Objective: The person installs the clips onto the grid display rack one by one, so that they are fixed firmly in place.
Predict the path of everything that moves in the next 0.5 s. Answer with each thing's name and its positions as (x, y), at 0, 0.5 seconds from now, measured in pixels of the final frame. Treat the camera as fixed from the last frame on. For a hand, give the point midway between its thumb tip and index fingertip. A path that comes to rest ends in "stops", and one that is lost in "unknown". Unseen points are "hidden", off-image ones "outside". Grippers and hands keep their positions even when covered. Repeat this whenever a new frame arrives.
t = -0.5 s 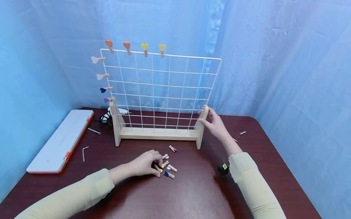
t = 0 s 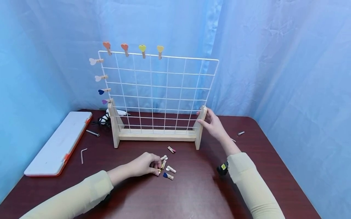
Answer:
yellow heart wooden clip: (158, 170) (165, 144)
left hand: (163, 170) (170, 144)

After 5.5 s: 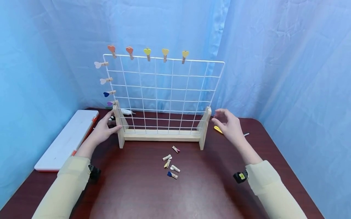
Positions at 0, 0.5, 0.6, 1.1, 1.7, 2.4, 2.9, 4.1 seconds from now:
magenta heart wooden clip: (176, 149) (176, 149) (176, 149) (175, 149) (180, 149) (199, 104) (207, 56) (202, 57)
right hand: (215, 116) (189, 143) (186, 145) (179, 149) (183, 150) (199, 103) (208, 51) (203, 64)

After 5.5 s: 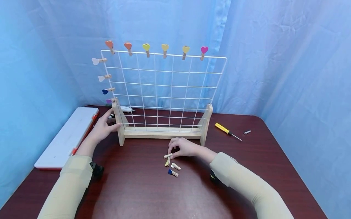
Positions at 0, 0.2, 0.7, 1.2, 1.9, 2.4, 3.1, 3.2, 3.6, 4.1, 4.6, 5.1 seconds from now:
white heart wooden clip: (168, 156) (170, 153) (182, 139) (210, 99) (222, 52) stops
yellow heart wooden clip: (168, 162) (168, 162) (168, 162) (168, 162) (168, 162) (168, 162) (168, 162) (168, 162) (168, 162) (168, 162) (166, 161) (181, 138)
right hand: (173, 155) (174, 153) (184, 138) (209, 96) (223, 48) (220, 51) (197, 95) (189, 114) (173, 148) (169, 162) (166, 161) (181, 141)

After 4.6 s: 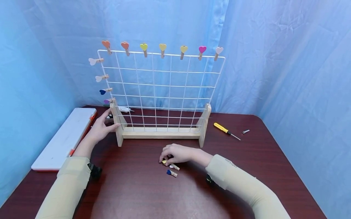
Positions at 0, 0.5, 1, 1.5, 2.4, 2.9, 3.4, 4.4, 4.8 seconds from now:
yellow heart wooden clip: (165, 162) (179, 138) (211, 107) (230, 76) (223, 70) stops
white heart wooden clip: (174, 167) (174, 167) (174, 167) (174, 167) (174, 167) (174, 167) (174, 167) (175, 161) (189, 141)
right hand: (165, 162) (179, 141) (211, 109) (235, 77) (227, 71) (219, 89) (181, 143) (177, 160) (189, 141)

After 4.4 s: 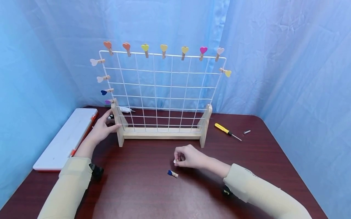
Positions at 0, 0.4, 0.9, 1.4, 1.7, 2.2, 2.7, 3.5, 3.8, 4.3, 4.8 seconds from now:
white heart wooden clip: (176, 161) (189, 141) (213, 112) (224, 90) (222, 86) stops
navy heart wooden clip: (173, 174) (173, 174) (173, 174) (173, 174) (173, 174) (173, 174) (173, 174) (173, 174) (170, 173) (178, 156) (207, 127)
right hand: (178, 160) (190, 141) (217, 112) (229, 90) (226, 86) (226, 87) (204, 113) (171, 170) (170, 174) (177, 156) (208, 127)

